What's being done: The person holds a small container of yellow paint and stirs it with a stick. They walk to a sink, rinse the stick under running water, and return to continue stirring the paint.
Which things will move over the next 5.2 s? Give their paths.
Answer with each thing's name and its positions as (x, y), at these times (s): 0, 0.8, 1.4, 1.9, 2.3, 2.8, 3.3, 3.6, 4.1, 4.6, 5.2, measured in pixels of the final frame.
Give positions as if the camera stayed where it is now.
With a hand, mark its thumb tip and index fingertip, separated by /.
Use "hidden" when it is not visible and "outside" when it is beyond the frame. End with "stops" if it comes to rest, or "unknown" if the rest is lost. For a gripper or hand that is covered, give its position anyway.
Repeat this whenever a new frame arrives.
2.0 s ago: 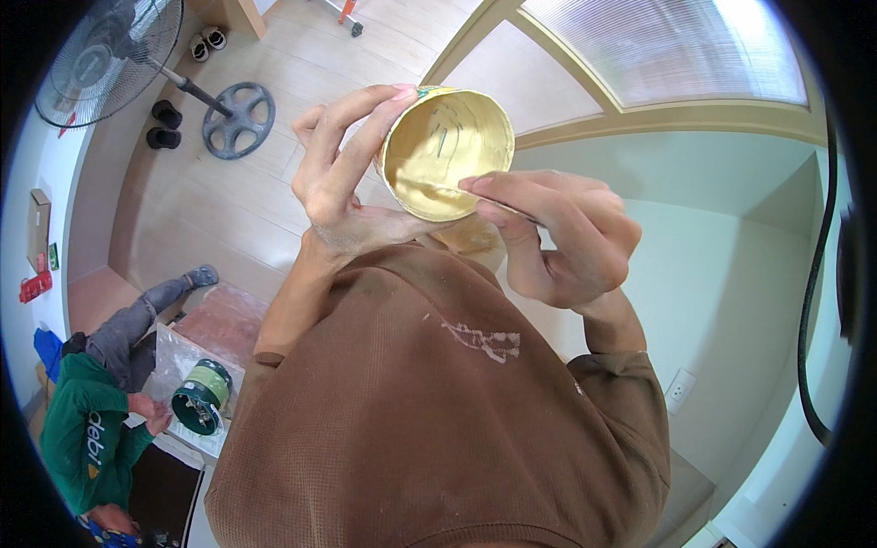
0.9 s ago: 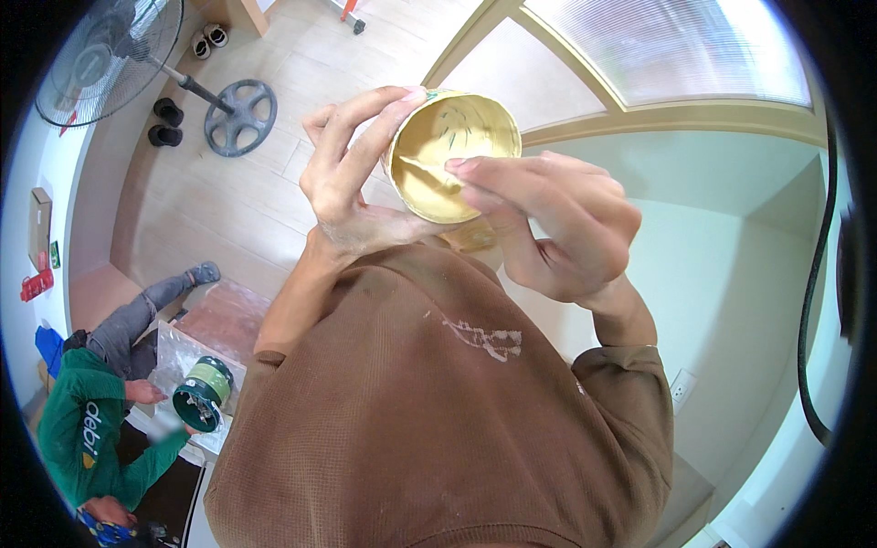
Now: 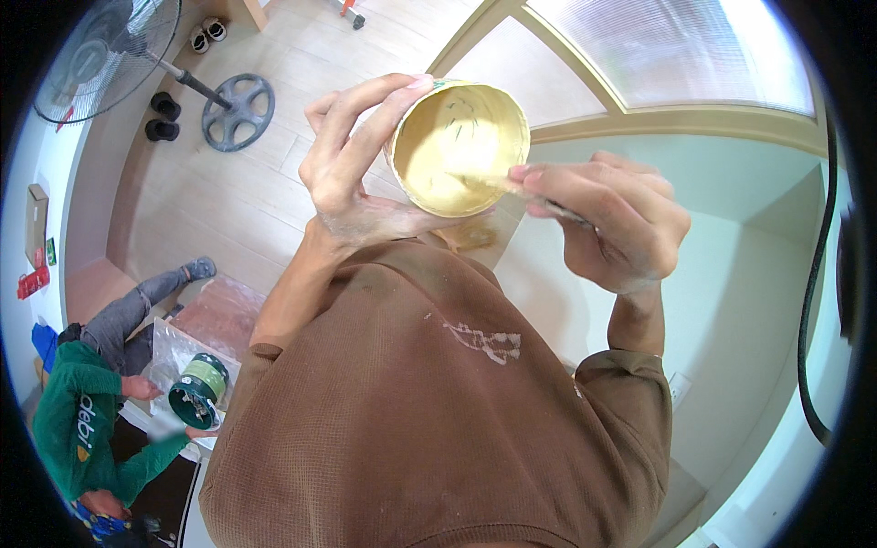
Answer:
small cup of yellow paint: (459, 148) (457, 167) (453, 153) (453, 161) (456, 163) (453, 163) (453, 168) (456, 173) (456, 179) (458, 181) (456, 173)
flat stirring stick: (521, 192) (487, 239) (518, 204) (520, 198) (490, 220) (492, 184) (498, 206) (481, 197) (505, 178) (523, 160) (508, 192)
left hand: (469, 188)/(426, 85) (466, 202)/(425, 102) (467, 192)/(420, 88) (470, 197)/(420, 98) (472, 204)/(425, 102) (467, 197)/(419, 99) (469, 204)/(417, 103) (470, 207)/(421, 107) stops
right hand: (522, 201)/(527, 188) (512, 236)/(509, 218) (529, 204)/(528, 200) (530, 205)/(529, 205) (504, 214)/(508, 205) (496, 189)/(497, 185) (515, 193)/(515, 192) (499, 190)/(503, 190) (507, 177)/(517, 174) (516, 171)/(524, 172) (522, 183)/(525, 175)

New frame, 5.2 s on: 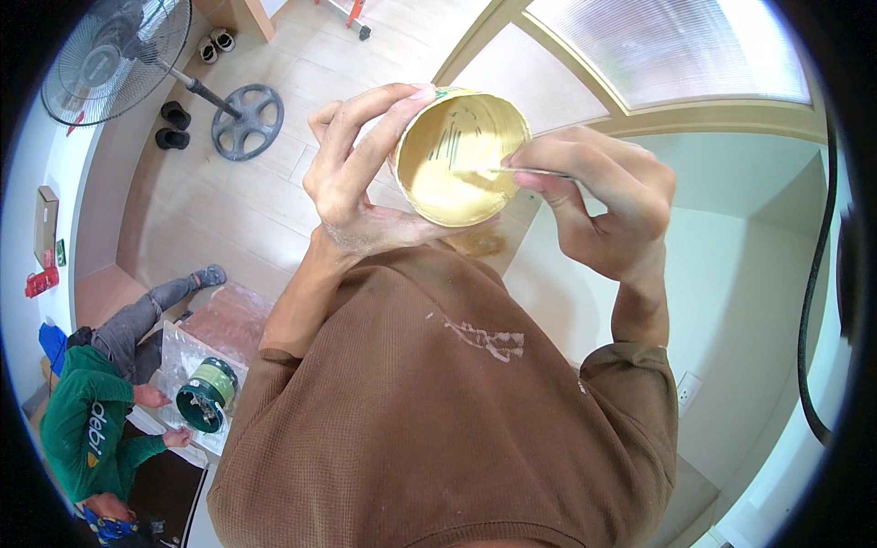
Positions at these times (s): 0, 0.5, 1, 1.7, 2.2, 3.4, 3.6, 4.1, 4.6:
flat stirring stick: (513, 171) (517, 168) (498, 178) (531, 122) (530, 118) (498, 104) (478, 118) (504, 179) (485, 139)
right hand: (526, 163)/(528, 152) (531, 153)/(533, 148) (505, 175)/(519, 171) (518, 126)/(533, 124) (514, 127)/(526, 122) (495, 97)/(504, 97) (483, 113)/(489, 114) (504, 169)/(507, 164) (484, 151)/(494, 146)

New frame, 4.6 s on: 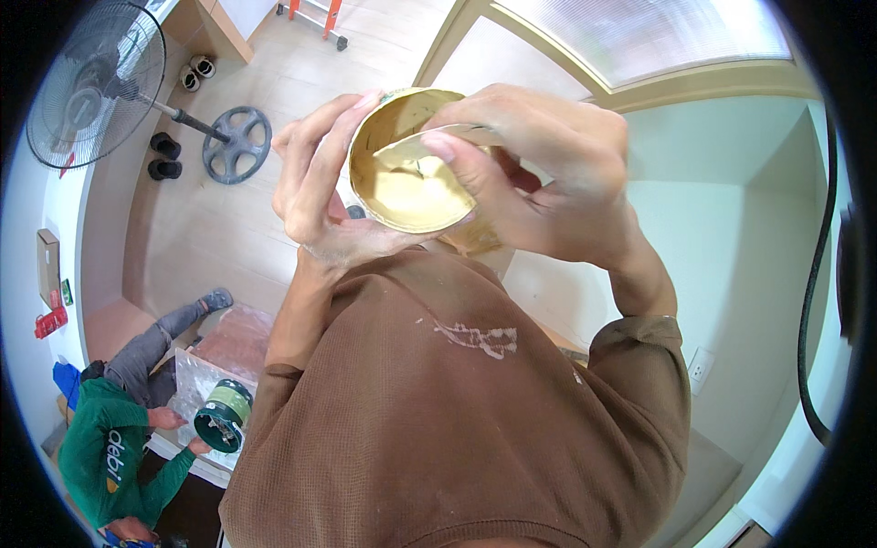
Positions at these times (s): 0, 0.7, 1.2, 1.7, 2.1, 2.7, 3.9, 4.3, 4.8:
small cup of yellow paint: (414, 160) (424, 156) (425, 152) (414, 146) (409, 149) (398, 153) (382, 203) (391, 183) (397, 160)
flat stirring stick: (436, 140) (438, 158) (446, 193) (437, 175) (433, 194) (427, 159) (387, 219) (419, 241) (431, 148)
left hand: (447, 188)/(370, 99) (453, 192)/(382, 99) (448, 190)/(377, 99) (437, 184)/(366, 97) (430, 189)/(360, 101) (426, 189)/(356, 106) (399, 253)/(359, 144) (406, 238)/(367, 129) (407, 202)/(369, 105)
right hand: (437, 151)/(445, 145) (454, 149)/(458, 149) (474, 191)/(468, 171) (468, 182)/(449, 172) (471, 181)/(440, 171) (433, 160)/(428, 151) (443, 212)/(408, 210) (450, 220)/(421, 209) (453, 171)/(439, 150)

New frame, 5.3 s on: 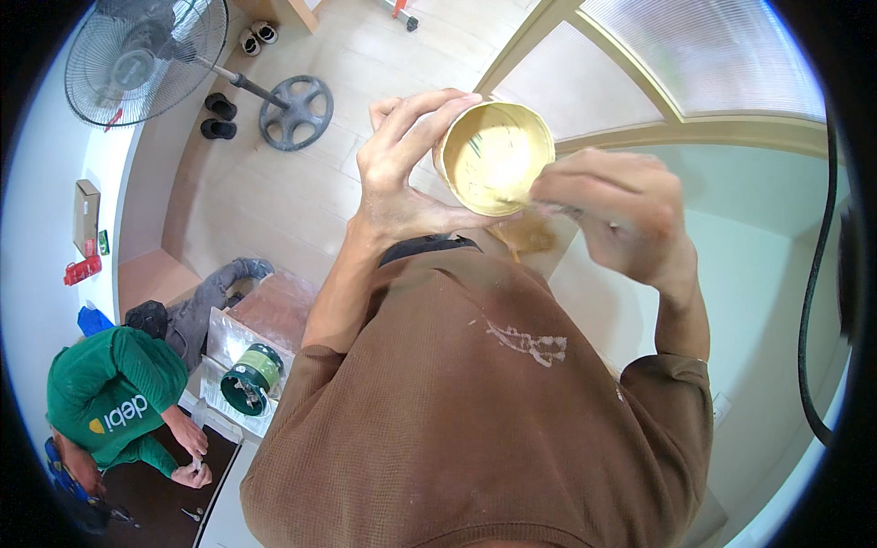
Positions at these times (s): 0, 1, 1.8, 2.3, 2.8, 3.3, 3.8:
small cup of yellow paint: (496, 159) outside outside outside outside outside outside
flat stirring stick: (534, 204) outside outside hidden hidden hidden hidden
left hand: (501, 204)/(473, 100) outside outside unknown
right hand: (553, 200)/(544, 185) outside outside unknown

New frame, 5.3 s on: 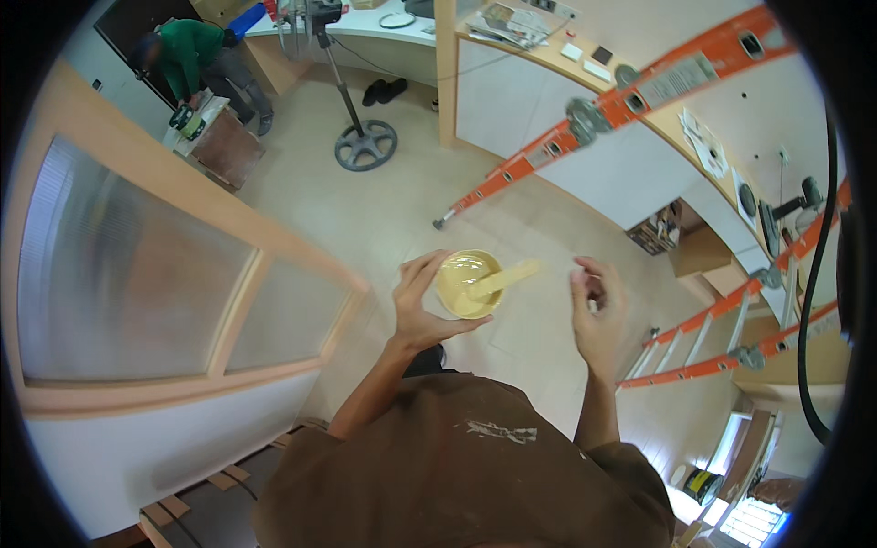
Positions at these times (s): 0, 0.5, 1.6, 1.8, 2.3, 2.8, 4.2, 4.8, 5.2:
small cup of yellow paint: (470, 285) (335, 156) (178, 132) (161, 150) (139, 206) (139, 235) (143, 238) (132, 244) (123, 245)
flat stirring stick: (500, 279) (363, 142) (182, 125) (163, 146) (138, 206) (140, 233) (142, 241) (131, 247) (123, 249)
small black-handled paintbrush: hidden hidden hidden hidden hidden hidden (131, 328) (99, 320) (79, 271)
left hand: (487, 314)/(458, 254) (360, 167)/(317, 141) (190, 124)/(166, 141) (173, 143)/(153, 162) (150, 200)/(137, 220) (148, 225)/(138, 247) (146, 228)/(141, 249) (138, 234)/(133, 255) (133, 236)/(125, 256)
right hand: (569, 276)/(574, 263) (425, 177)/(436, 179) (249, 135)/(248, 136) (234, 144)/(234, 147) (188, 175)/(188, 178) (116, 241)/(115, 244) (128, 322)/(128, 325) (99, 316)/(100, 320) (80, 267)/(81, 269)

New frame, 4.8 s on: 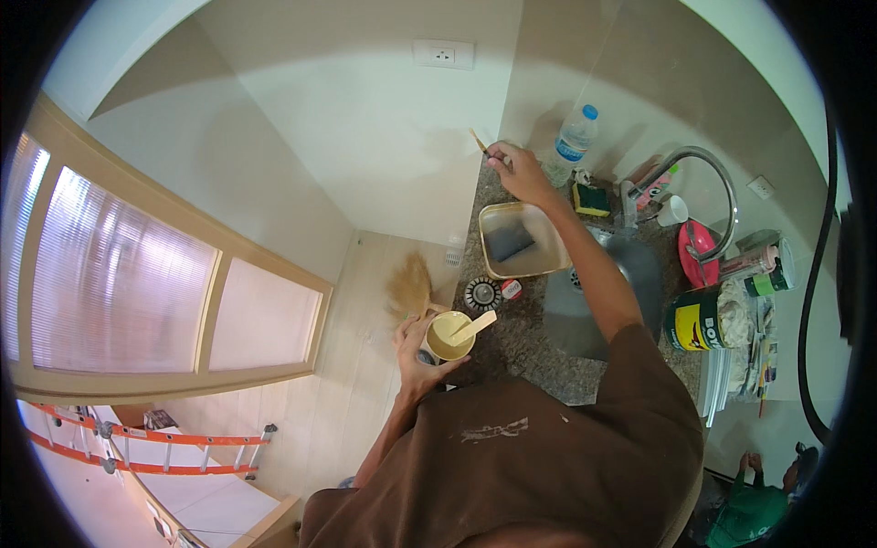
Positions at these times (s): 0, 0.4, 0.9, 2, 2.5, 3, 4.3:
small cup of yellow paint: (449, 337) (453, 329) (467, 347) (509, 362) stops
flat stirring stick: (473, 327) (480, 318) (488, 346) (513, 362) stops
small black-handled paintbrush: (491, 155) (520, 199) (542, 277) (614, 329) (656, 364) (672, 342) (659, 303)
left hand: (465, 357)/(438, 318) (468, 350)/(445, 308) (465, 367)/(458, 325) (522, 271)/(519, 240) (625, 237)/(621, 203) (639, 201)/(628, 195) (655, 267)/(650, 265)
right hand: (493, 162)/(491, 158) (524, 208)/(517, 208) (549, 288)/(541, 283) (609, 339)/(606, 324) (657, 361)/(658, 349) (672, 325)/(665, 315) (659, 286)/(656, 277)

